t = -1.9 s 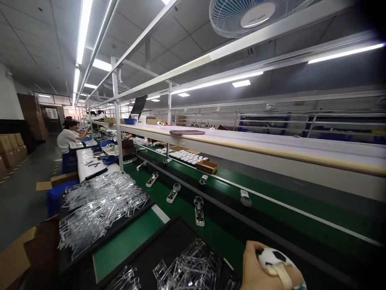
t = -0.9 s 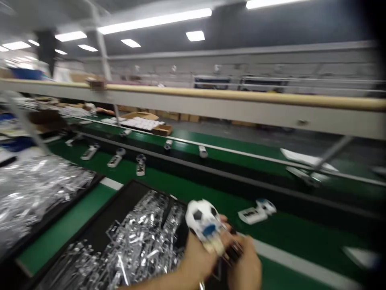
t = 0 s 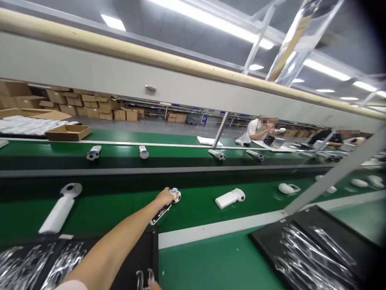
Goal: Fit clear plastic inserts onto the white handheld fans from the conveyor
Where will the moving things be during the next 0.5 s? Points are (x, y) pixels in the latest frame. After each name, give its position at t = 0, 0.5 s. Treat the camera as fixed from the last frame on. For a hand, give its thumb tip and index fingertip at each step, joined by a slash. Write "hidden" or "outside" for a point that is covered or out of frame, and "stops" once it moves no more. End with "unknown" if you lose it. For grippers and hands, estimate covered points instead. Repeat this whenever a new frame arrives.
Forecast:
white soccer-ball handheld fan: (166, 206) (174, 212)
clear plastic insert: (155, 268) (191, 259)
left hand: (176, 191)/(172, 192) (182, 187)/(174, 177)

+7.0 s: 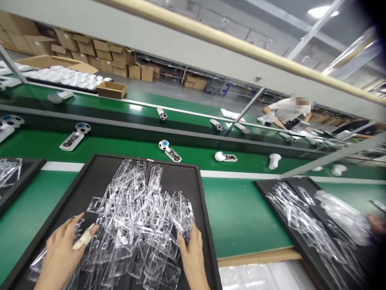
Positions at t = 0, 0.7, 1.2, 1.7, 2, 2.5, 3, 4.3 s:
white soccer-ball handheld fan: (226, 157) (226, 157) (226, 157) (226, 157) (226, 157) (226, 157) (231, 149) (239, 172)
clear plastic insert: hidden hidden hidden hidden (189, 192) (186, 189) (221, 188) (228, 182)
left hand: (95, 225)/(88, 213) (101, 207)/(106, 202) (134, 192)/(135, 188) (183, 194)/(188, 188) (176, 174)/(180, 172) (189, 160)/(183, 155) (205, 149)/(196, 144) (235, 176)/(226, 172)
right hand: (184, 234)/(192, 222) (178, 220)/(181, 207) (175, 208)/(180, 196) (192, 200)/(191, 189) (190, 199)/(193, 187) (191, 202)/(190, 188) (221, 191)/(222, 179) (244, 177)/(229, 182)

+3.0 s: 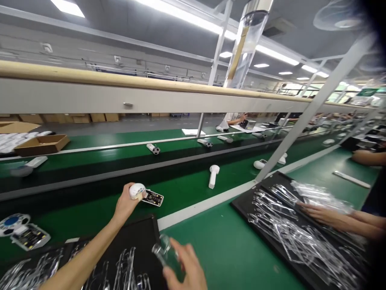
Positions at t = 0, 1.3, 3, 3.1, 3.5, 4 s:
white soccer-ball handheld fan: (24, 232) hidden (190, 189) (191, 201) (136, 264) outside
white soccer-ball handheld fan: (146, 195) (148, 246) (242, 174) stops
clear plastic insert: (167, 255) (166, 246) hidden hidden hidden hidden
clear plastic insert: hidden hidden hidden hidden (159, 241) (156, 261)
left hand: (143, 192)/(135, 187) (163, 239)/(160, 229) (177, 173)/(174, 173) (175, 178)/(175, 179) (154, 201)/(155, 196) (147, 236)/(150, 225)
right hand: (168, 260)/(169, 234) (186, 226)/(172, 241) unknown

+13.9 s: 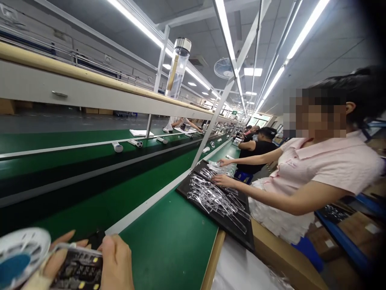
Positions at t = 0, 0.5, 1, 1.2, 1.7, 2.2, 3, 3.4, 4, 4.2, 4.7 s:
right hand: (116, 235)/(100, 254) outside outside outside outside outside unknown

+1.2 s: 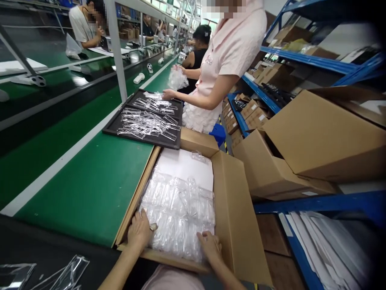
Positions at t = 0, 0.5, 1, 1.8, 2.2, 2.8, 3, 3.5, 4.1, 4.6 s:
clear plastic bag of inserts: (175, 235) (174, 235) (163, 216) outside outside outside outside hidden hidden hidden
left hand: (154, 222)/(144, 209) (172, 224)/(160, 219) (145, 219)/(143, 205) unknown
right hand: (198, 233)/(200, 235) (178, 227)/(182, 225) (155, 215)/(151, 215) unknown

